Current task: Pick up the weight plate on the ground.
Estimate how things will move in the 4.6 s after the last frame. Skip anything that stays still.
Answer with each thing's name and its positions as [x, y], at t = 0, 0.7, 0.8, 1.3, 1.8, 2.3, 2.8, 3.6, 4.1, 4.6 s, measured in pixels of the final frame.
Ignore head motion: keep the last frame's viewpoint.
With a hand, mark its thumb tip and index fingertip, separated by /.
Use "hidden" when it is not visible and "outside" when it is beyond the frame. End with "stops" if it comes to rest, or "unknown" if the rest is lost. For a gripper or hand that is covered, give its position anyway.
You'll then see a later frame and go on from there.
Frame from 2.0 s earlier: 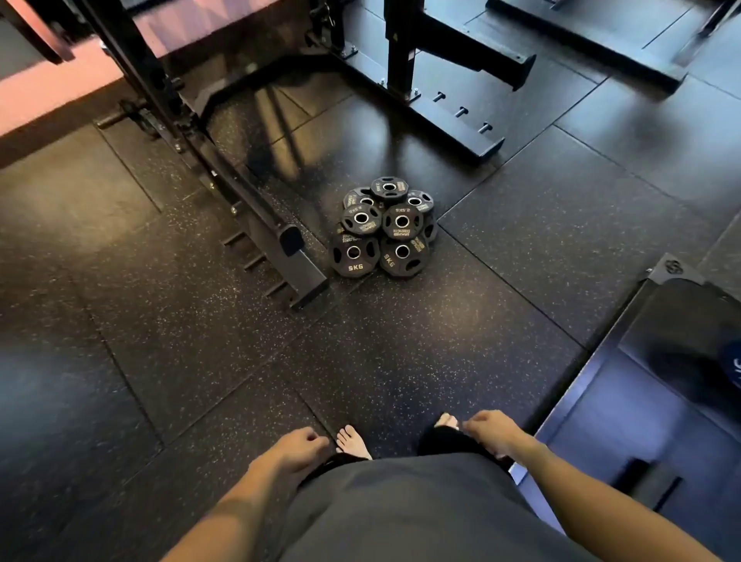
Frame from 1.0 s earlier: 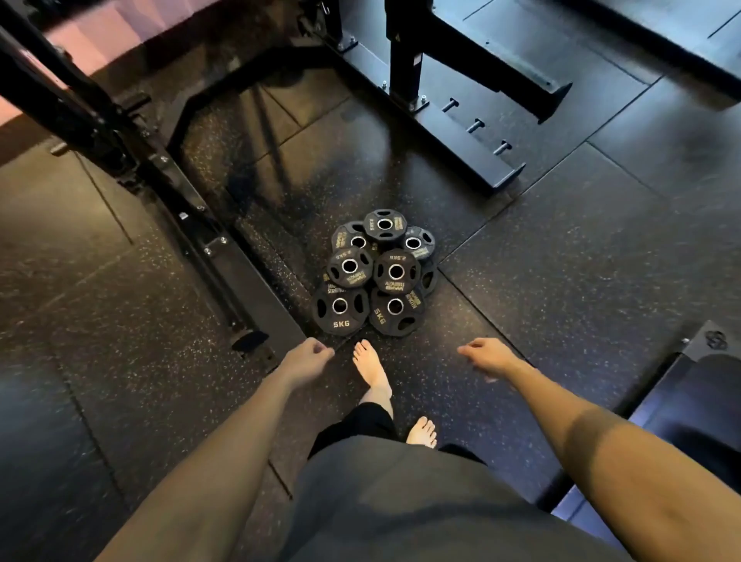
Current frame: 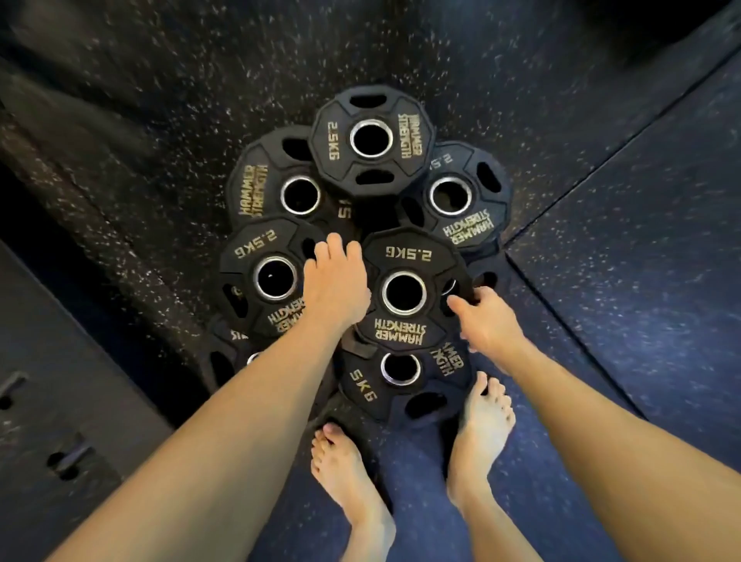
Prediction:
black 2.5 kg weight plate: [404, 293] [461, 329] hidden hidden hidden hidden hidden hidden hidden hidden
left hand: [363, 281]/[348, 248] [329, 287]/[321, 261] [205, 338]/[207, 279] unknown
right hand: [450, 292]/[463, 296] [587, 310]/[580, 329] outside unknown

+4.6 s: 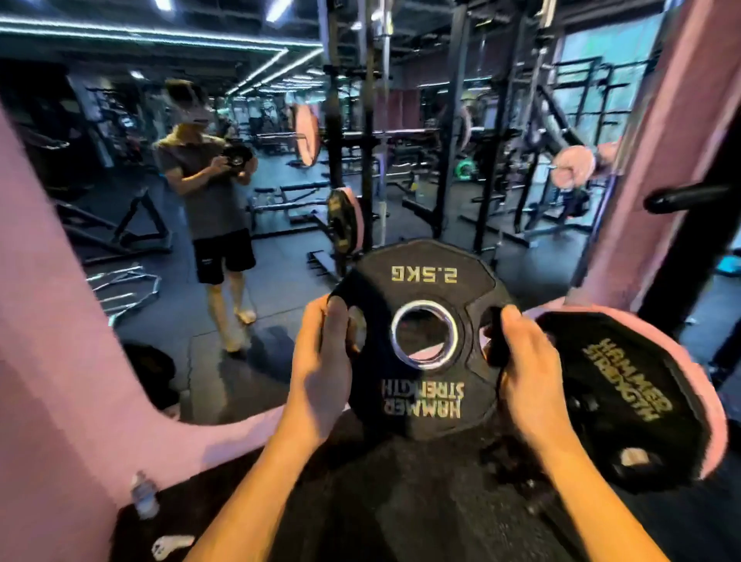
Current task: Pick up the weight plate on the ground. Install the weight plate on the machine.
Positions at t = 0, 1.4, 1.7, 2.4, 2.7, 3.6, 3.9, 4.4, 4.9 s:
black 2.5 kg weight plate: [424, 335] outside outside outside outside outside outside hidden hidden
left hand: [343, 293]/[362, 318] outside outside outside outside [694, 57]/[705, 51] [627, 170]/[636, 167] [524, 354]/[529, 359] [457, 477]/[448, 476]
right hand: [513, 339]/[471, 337] outside outside outside outside outside [729, 195]/[726, 192] [588, 397]/[584, 398] outside

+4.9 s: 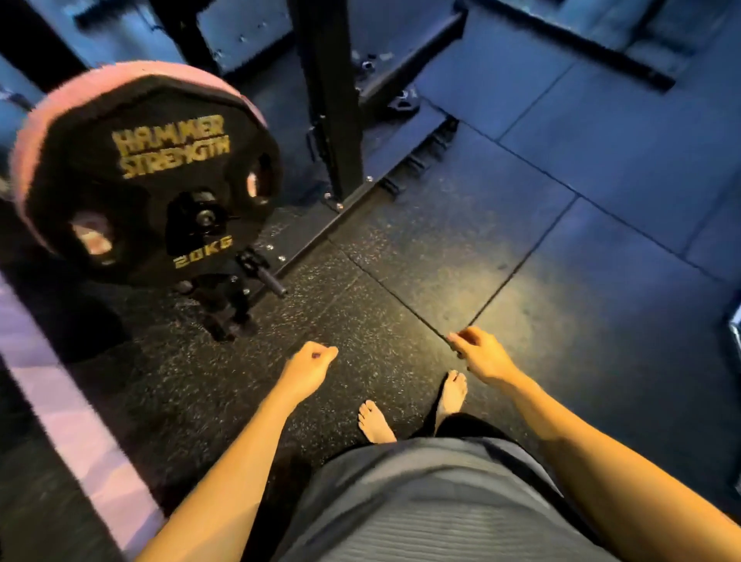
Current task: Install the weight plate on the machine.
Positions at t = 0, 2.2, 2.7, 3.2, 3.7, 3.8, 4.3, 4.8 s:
right hand: [451, 340]/[455, 355] outside outside outside outside outside [361, 72]/[363, 75] [366, 62]/[366, 66]

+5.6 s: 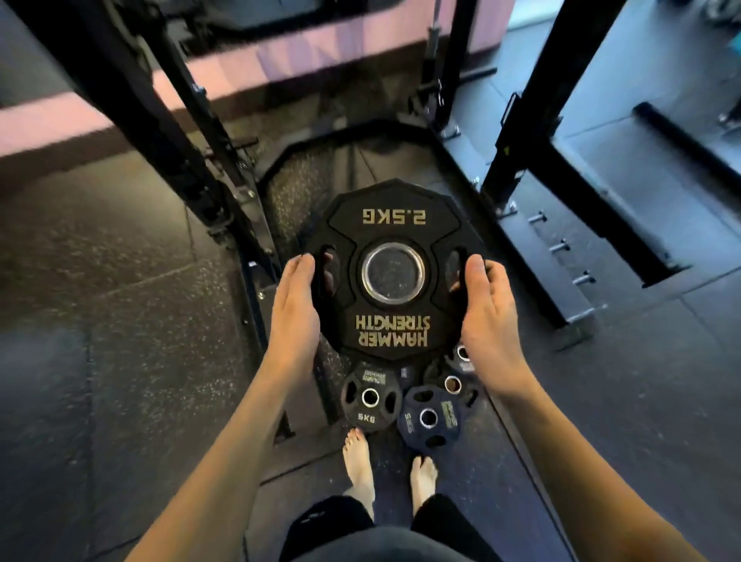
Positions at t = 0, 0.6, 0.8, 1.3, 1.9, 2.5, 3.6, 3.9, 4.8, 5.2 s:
black 2.5 kg weight plate: [393, 273] outside outside hidden hidden outside outside outside outside outside
left hand: [304, 257]/[331, 262] outside unknown
right hand: [472, 256]/[458, 274] [3, 530]/outside outside unknown

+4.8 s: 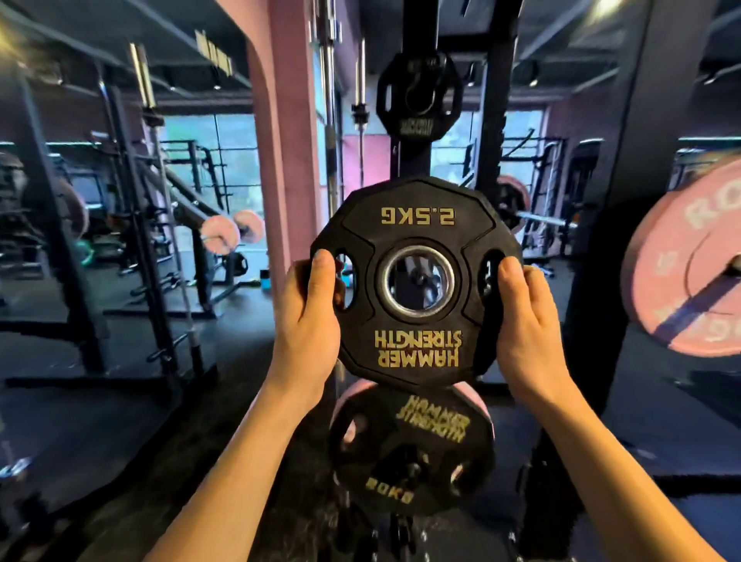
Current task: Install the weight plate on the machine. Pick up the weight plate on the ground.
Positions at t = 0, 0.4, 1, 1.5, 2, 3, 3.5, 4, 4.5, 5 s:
black 2.5 kg weight plate: [418, 282] [436, 116] [437, 51] [426, 82] [422, 92] hidden hidden hidden hidden hidden
left hand: [324, 242]/[350, 250] [363, 82]/[381, 100] [383, 25]/[394, 38] [385, 58]/[390, 73] [388, 70]/[393, 92] [387, 377]/[394, 380] outside outside outside outside
right hand: [504, 250]/[494, 277] [516, 85]/[501, 115] [492, 29]/[481, 50] [469, 55]/[456, 78] [463, 68]/[451, 90] [477, 364]/[471, 380] outside outside unknown

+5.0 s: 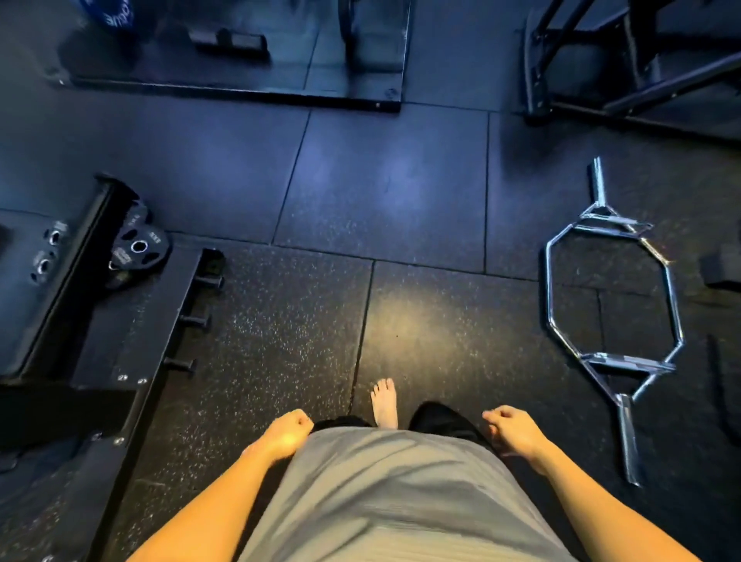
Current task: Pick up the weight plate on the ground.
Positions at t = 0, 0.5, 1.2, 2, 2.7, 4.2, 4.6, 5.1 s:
black 5 kg weight plate: [139, 247] [139, 247] [139, 247] [139, 247] [139, 247] outside outside outside
left hand: [308, 418]/[309, 428] [314, 232]/[315, 234] [196, 123]/[204, 130] [79, 122]/[88, 123] [118, 233]/[123, 237] outside outside outside
right hand: [484, 409]/[491, 419] [447, 207]/[451, 205] [278, 57]/[282, 54] [65, 45]/[69, 41] [89, 205]/[92, 200] outside outside outside

